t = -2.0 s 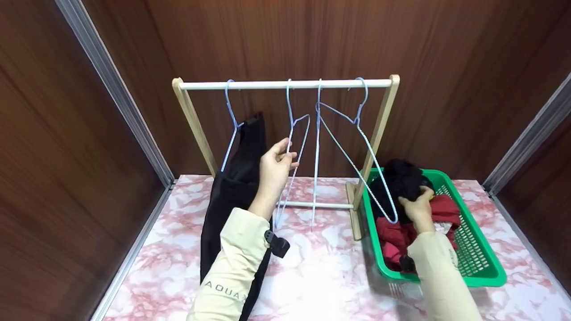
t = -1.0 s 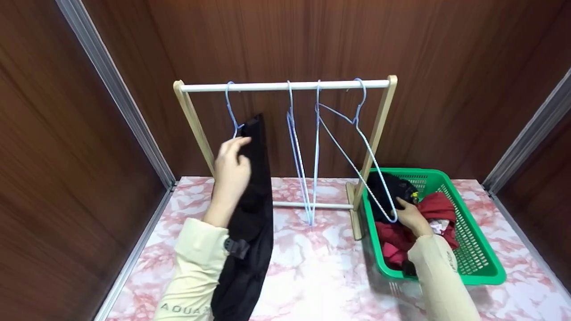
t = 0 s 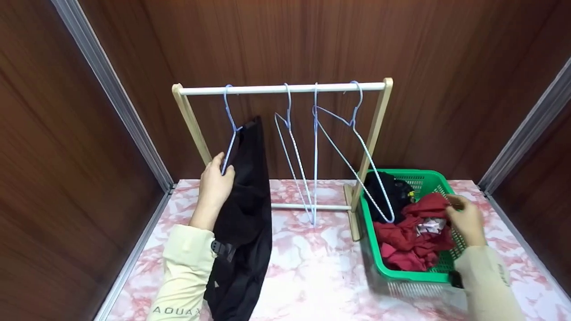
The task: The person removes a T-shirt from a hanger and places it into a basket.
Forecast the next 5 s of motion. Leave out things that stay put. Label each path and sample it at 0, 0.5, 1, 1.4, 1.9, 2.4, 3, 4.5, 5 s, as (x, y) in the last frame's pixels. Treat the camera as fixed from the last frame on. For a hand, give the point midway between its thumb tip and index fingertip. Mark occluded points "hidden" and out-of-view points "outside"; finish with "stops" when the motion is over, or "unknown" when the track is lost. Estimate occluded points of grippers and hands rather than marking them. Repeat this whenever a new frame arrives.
black T-shirt: (244, 218) (244, 218) (247, 218) (248, 218) (248, 217) (253, 208) (256, 200) (261, 226) (266, 227)
blue wire hanger: (234, 136) (235, 137) (236, 137) (237, 137) (239, 137) (238, 134) (240, 135) (243, 184) (257, 194)
left hand: (231, 157) (234, 158) (236, 159) (237, 159) (237, 160) (238, 158) (242, 161) (244, 206) (254, 213)
right hand: (451, 198) (474, 221) (475, 223) (474, 223) (475, 223) (475, 223) (475, 224) (475, 213) (433, 200)

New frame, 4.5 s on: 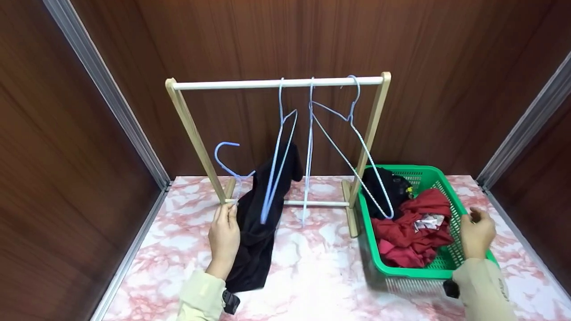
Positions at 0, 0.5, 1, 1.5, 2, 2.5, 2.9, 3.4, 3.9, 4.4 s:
black T-shirt: (257, 223) (263, 224) (265, 223) (266, 223) (270, 228) (274, 234) (277, 238) (282, 235) (280, 233) (275, 231)
blue wire hanger: (239, 180) (253, 190) (261, 198) (264, 204) (274, 210) (283, 218) (284, 218) (284, 221) (278, 222) (266, 217)
left hand: (241, 203) (251, 209) (256, 216) (260, 222) (267, 227) (273, 233) (277, 230) (288, 215) (279, 217) (260, 214)
right hand: (473, 209) (431, 196) (373, 198) (324, 209) (311, 207) (312, 210) (313, 208) (313, 209) (328, 193) (351, 187)

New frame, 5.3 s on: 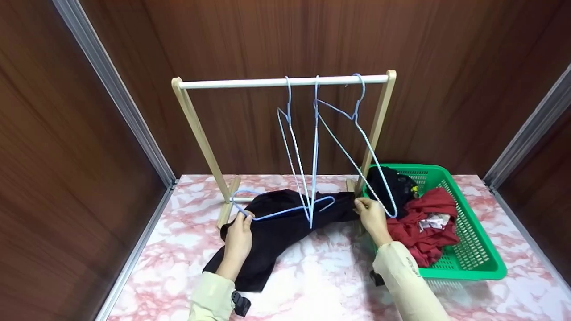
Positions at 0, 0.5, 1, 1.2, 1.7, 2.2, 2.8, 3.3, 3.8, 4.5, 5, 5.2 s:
black T-shirt: (277, 230) (278, 229) (276, 230) (275, 234) (278, 246) (280, 250) (281, 243) (279, 243) (278, 243) (285, 252) (287, 246) (288, 244)
blue wire hanger: (272, 215) (272, 210) (264, 194) (264, 192) (268, 188) (269, 186) (274, 181) (267, 176) (263, 174) (251, 190) (251, 204) (254, 203)
left hand: (257, 213) (256, 214) (257, 206) (260, 203) (265, 200) (267, 200) (277, 202) (274, 196) (271, 193) (256, 180) (249, 184) (252, 184)
right hand: (359, 199) (350, 201) (326, 203) (312, 204) (285, 222) (291, 227) (296, 226) (297, 229) (296, 232) (313, 248) unknown

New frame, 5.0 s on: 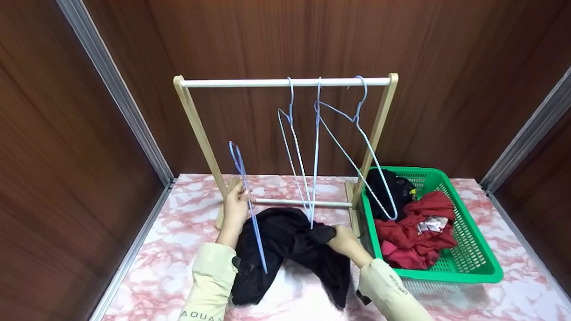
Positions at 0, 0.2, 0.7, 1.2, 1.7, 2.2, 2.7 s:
black T-shirt: (286, 247) (287, 245) (280, 249) (275, 252) (275, 249) (278, 253) (320, 236)
blue wire hanger: (251, 204) (253, 203) (255, 199) (256, 192) (256, 171) (256, 154) (260, 145)
left hand: (249, 184) (251, 184) (255, 185) (257, 180) (260, 159) (258, 140) (259, 129)

